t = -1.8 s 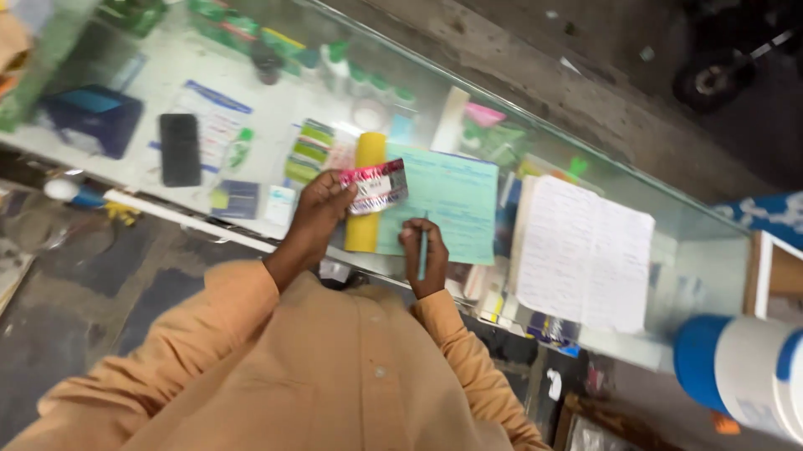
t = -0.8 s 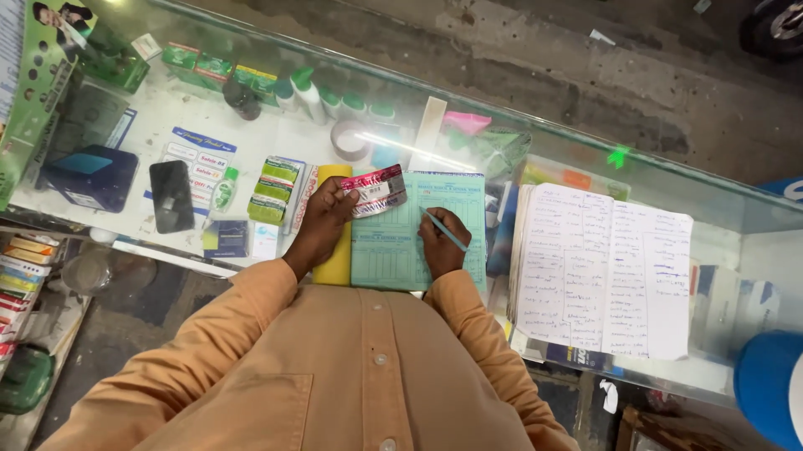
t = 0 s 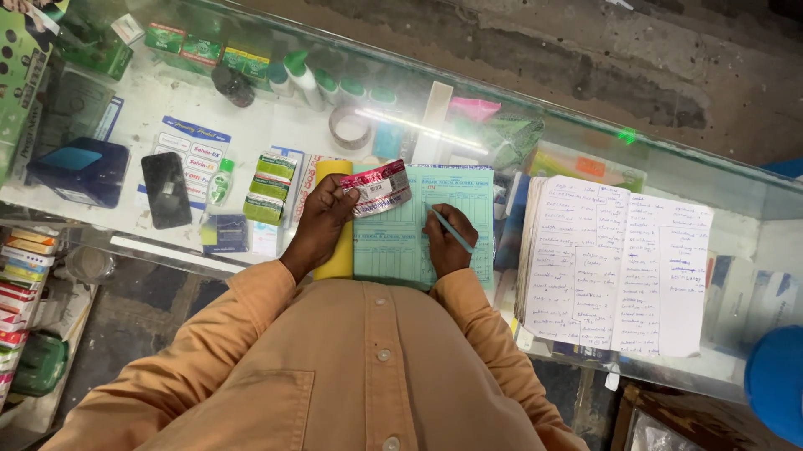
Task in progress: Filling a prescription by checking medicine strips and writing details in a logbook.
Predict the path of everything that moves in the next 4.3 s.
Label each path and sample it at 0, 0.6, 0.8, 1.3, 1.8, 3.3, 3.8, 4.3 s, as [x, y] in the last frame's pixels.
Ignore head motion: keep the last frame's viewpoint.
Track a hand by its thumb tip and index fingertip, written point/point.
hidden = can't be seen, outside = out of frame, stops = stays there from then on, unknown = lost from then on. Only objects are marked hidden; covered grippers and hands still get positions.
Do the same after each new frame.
teal pen: [452, 231] [455, 233] [453, 230] [455, 232] [458, 229] [463, 230] [465, 230] [477, 232]
right hand: [432, 215]/[433, 210] [431, 218]/[434, 212] [437, 215]/[439, 210] [436, 216]/[437, 211] [439, 214]/[439, 211] [446, 214]/[445, 211] [448, 215]/[447, 211] [453, 216]/[452, 212]

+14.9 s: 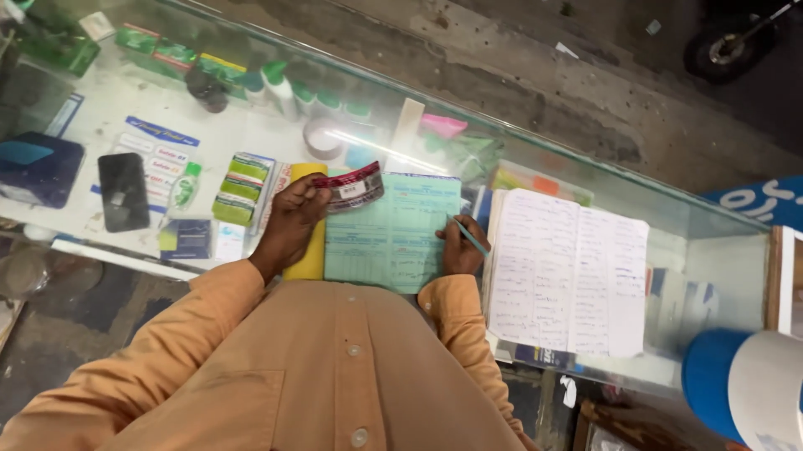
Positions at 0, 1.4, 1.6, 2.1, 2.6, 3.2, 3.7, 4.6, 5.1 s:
pink and silver medicine strip: [351, 188] [354, 193] [375, 209] [408, 286] [446, 380] outside outside outside outside
teal pen: [469, 237] [467, 245] [443, 254] [455, 342] outside outside outside outside hidden
left hand: [328, 194]/[335, 181] [332, 195]/[335, 181] [349, 208]/[358, 198] [383, 288]/[393, 253] [409, 408]/[453, 360] outside outside outside outside
right hand: [453, 223]/[454, 219] [455, 222]/[456, 213] [425, 232]/[432, 219] [428, 309]/[441, 300] [453, 419]/[465, 416] outside outside outside outside

